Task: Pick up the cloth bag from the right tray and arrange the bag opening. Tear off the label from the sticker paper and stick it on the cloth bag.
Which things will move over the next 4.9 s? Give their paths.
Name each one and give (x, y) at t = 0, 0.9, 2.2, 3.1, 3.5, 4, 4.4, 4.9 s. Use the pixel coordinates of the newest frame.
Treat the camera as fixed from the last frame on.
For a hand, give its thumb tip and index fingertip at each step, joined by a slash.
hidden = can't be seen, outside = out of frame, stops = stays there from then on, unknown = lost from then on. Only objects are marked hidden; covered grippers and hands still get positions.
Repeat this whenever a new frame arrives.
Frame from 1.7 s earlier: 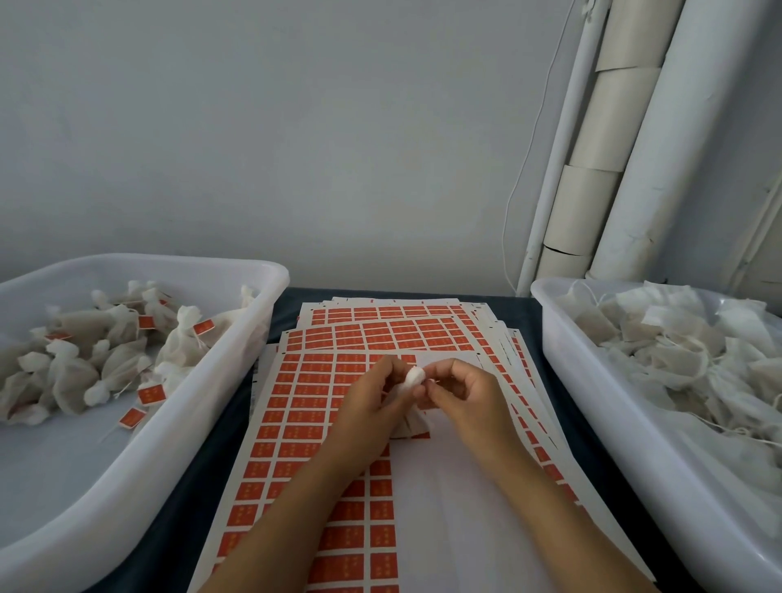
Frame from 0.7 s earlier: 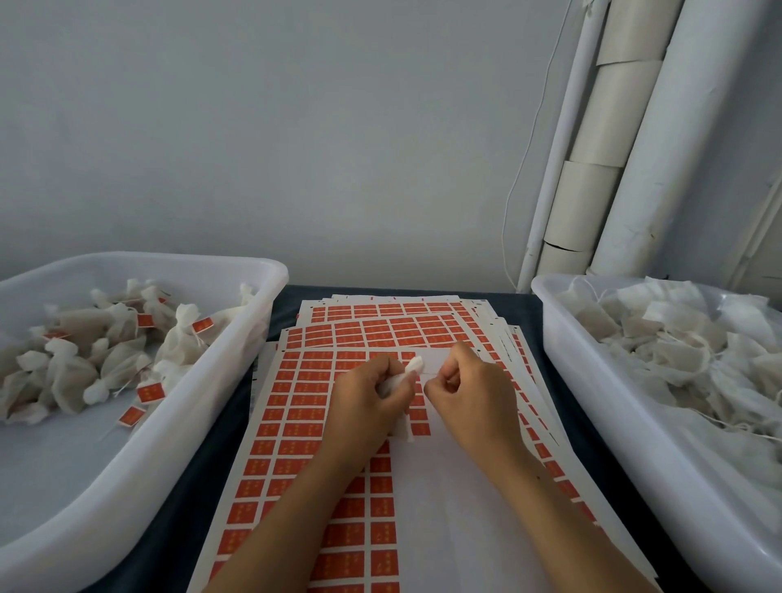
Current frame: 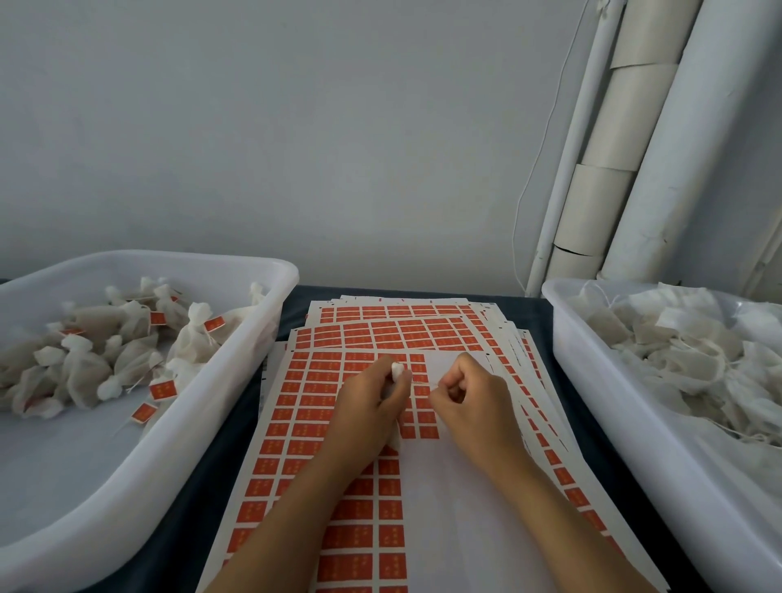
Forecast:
white cloth drawstring bag: (396, 389) (387, 416) (389, 421) (388, 420) (388, 424) (383, 421) (375, 413) (384, 425)
red sticker label: (420, 432) (420, 432) (420, 432) (420, 432) (419, 433) (404, 414) (417, 382) (442, 340)
left hand: (406, 366)/(406, 390) (391, 362)/(397, 387) (394, 363)/(398, 390) (392, 362)/(395, 388) (392, 362)/(398, 388) (387, 364)/(397, 386) (378, 357)/(387, 362) (383, 370)/(403, 369)
right hand: (425, 381)/(439, 388) (434, 428)/(425, 411) (429, 432)/(419, 411) (422, 438)/(403, 408) (435, 460)/(426, 427) (401, 403)/(415, 396) (424, 358)/(425, 346) (453, 331)/(455, 331)

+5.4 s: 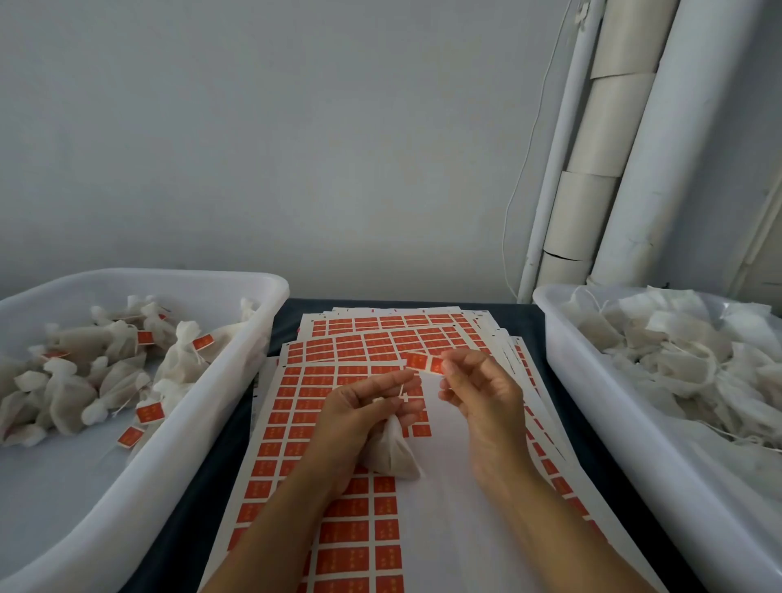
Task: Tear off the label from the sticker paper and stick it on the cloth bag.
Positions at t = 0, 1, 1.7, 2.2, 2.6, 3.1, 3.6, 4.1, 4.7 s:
red sticker label: (426, 363) (406, 391) (403, 392) (411, 401) (417, 391) (425, 388) (415, 386) (421, 387) (419, 393)
left hand: (402, 395)/(412, 373) (409, 399)/(420, 369) (405, 390)/(421, 372) (407, 395)/(403, 354) (402, 379)/(430, 419) (415, 396)/(433, 414) (410, 389)/(425, 403) (415, 392)/(425, 402) (416, 398)/(422, 406)
right hand: (445, 359)/(444, 354) (419, 381)/(425, 378) (411, 376)/(428, 362) (414, 383)/(414, 379) (423, 375)/(413, 372) (428, 377)/(420, 376) (424, 387)/(428, 369) (425, 388)/(425, 386) (420, 387)/(426, 389)

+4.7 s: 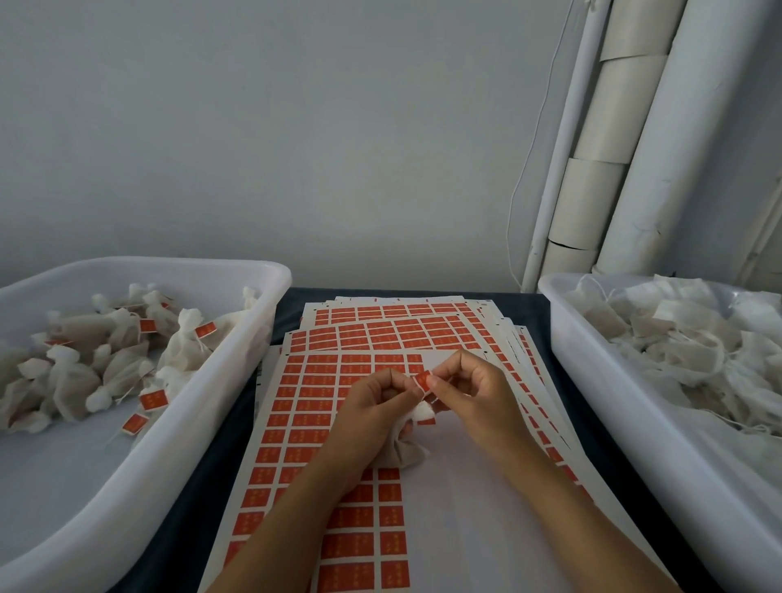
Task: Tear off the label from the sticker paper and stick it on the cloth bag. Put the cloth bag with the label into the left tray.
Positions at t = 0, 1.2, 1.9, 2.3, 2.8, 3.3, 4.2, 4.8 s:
white cloth drawstring bag: (402, 444) (396, 445) (397, 443) (398, 446) (398, 446) (389, 428) hidden hidden
left hand: (420, 386)/(426, 394) (416, 379)/(428, 398) (414, 384)/(429, 403) (421, 390)/(441, 411) (422, 390)/(436, 411) (396, 458)/(395, 418) (234, 281)/(230, 270) (417, 296)/(415, 281)
right hand: (424, 375)/(429, 377) (410, 375)/(418, 366) (420, 371)/(417, 394) (418, 370)/(418, 394) (434, 363)/(417, 363) (419, 379)/(412, 358) (268, 276)/(254, 266) (487, 267)/(461, 270)

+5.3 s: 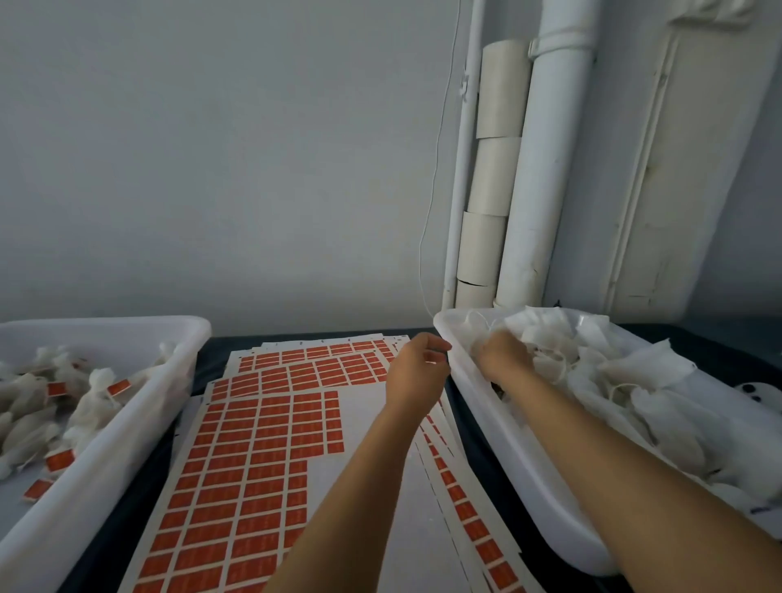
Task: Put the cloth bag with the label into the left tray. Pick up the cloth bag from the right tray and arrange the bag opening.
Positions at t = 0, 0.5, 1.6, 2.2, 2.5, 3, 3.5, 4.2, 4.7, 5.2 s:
white cloth drawstring bag: hidden (539, 341) (406, 325) (324, 416) (313, 418) (334, 417) (322, 422) (320, 430) (315, 430) (327, 444)
left hand: (440, 362)/(446, 344) (437, 371)/(446, 359) (410, 322)/(425, 328) (321, 388)/(315, 401) (305, 404)/(312, 408) (338, 393)/(311, 366) (316, 389)/(318, 390) (328, 395)/(336, 402) (326, 389)/(325, 398) (346, 406)/(343, 426)
right hand: (481, 344)/(493, 341) (513, 380)/(522, 359) (413, 277)/(419, 282) (346, 364)/(347, 366) (293, 408)/(305, 393) (344, 385)/(337, 382) (338, 391)/(335, 399) (328, 405)/(337, 406) (355, 396)/(358, 399) (362, 397)/(367, 403)

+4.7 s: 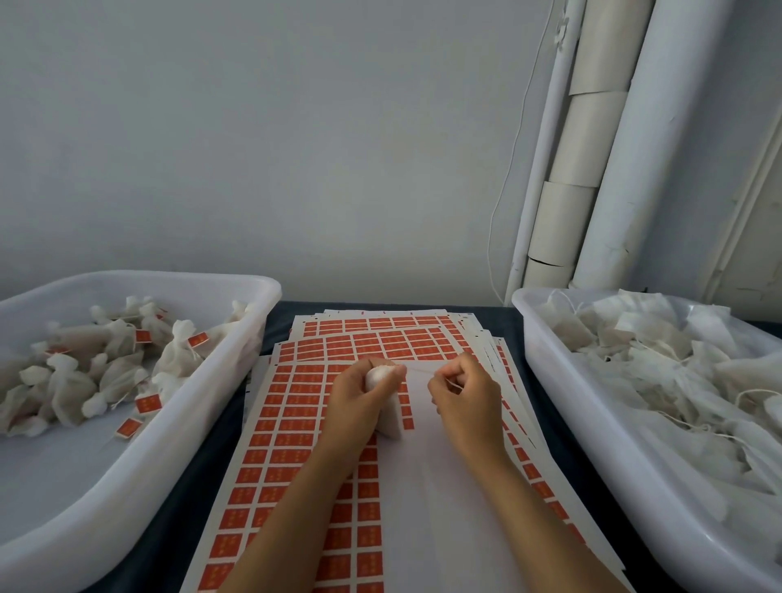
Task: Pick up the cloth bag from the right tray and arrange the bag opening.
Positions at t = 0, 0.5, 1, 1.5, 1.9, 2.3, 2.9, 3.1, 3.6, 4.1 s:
white cloth drawstring bag: (387, 402) (400, 418) (396, 403) (399, 398) (396, 406) (399, 416) (410, 415) (410, 414) (409, 416) (402, 421)
left hand: (401, 361)/(399, 369) (422, 381)/(418, 401) (392, 358)/(425, 365) (396, 365)/(419, 362) (399, 374)/(399, 378) (402, 386)/(401, 370) (419, 387)/(420, 373) (413, 386)/(409, 360) (404, 384)/(405, 365) (400, 382)/(393, 361)
right hand: (429, 371)/(434, 374) (435, 372)/(443, 379) (411, 390)/(417, 394) (416, 379)/(417, 384) (401, 384)/(408, 382) (394, 384)/(404, 386) (408, 366)/(417, 360) (404, 373)/(404, 365) (409, 374)/(406, 376) (405, 385)/(404, 372)

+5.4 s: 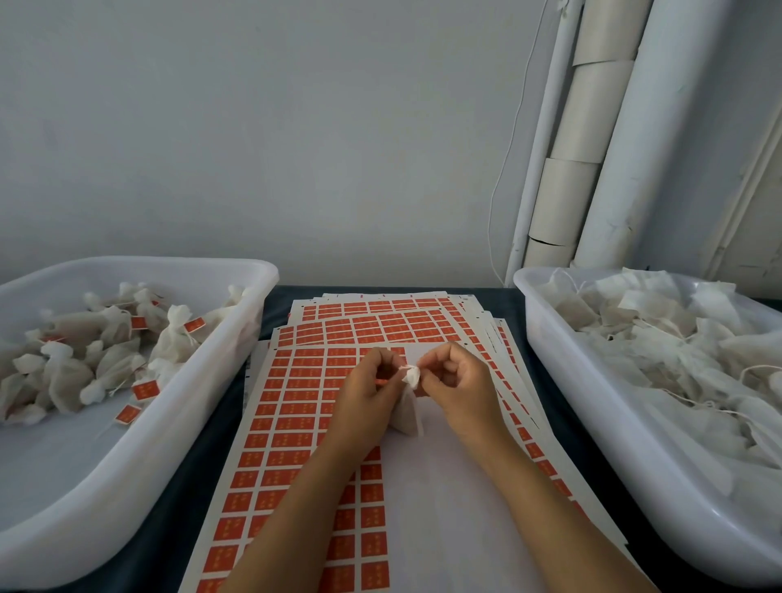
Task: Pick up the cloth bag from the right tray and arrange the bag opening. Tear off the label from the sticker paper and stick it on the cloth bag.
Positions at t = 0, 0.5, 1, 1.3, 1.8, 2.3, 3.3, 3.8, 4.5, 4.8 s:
white cloth drawstring bag: (407, 405) (404, 408) (403, 412) (406, 408) (410, 404) (400, 397) (374, 391) (360, 383) stops
left hand: (406, 365)/(410, 366) (401, 366)/(404, 366) (403, 368)/(406, 366) (405, 367)/(408, 367) (432, 380)/(425, 379) (406, 354)/(416, 377) (378, 351)/(388, 379) (356, 343)/(369, 365) stops
right hand: (411, 365)/(417, 360) (412, 366)/(410, 362) (406, 376)/(406, 375) (417, 365)/(415, 370) (425, 355)/(430, 356) (433, 354)/(447, 355) (409, 381)/(413, 384) (404, 399)/(395, 387) stops

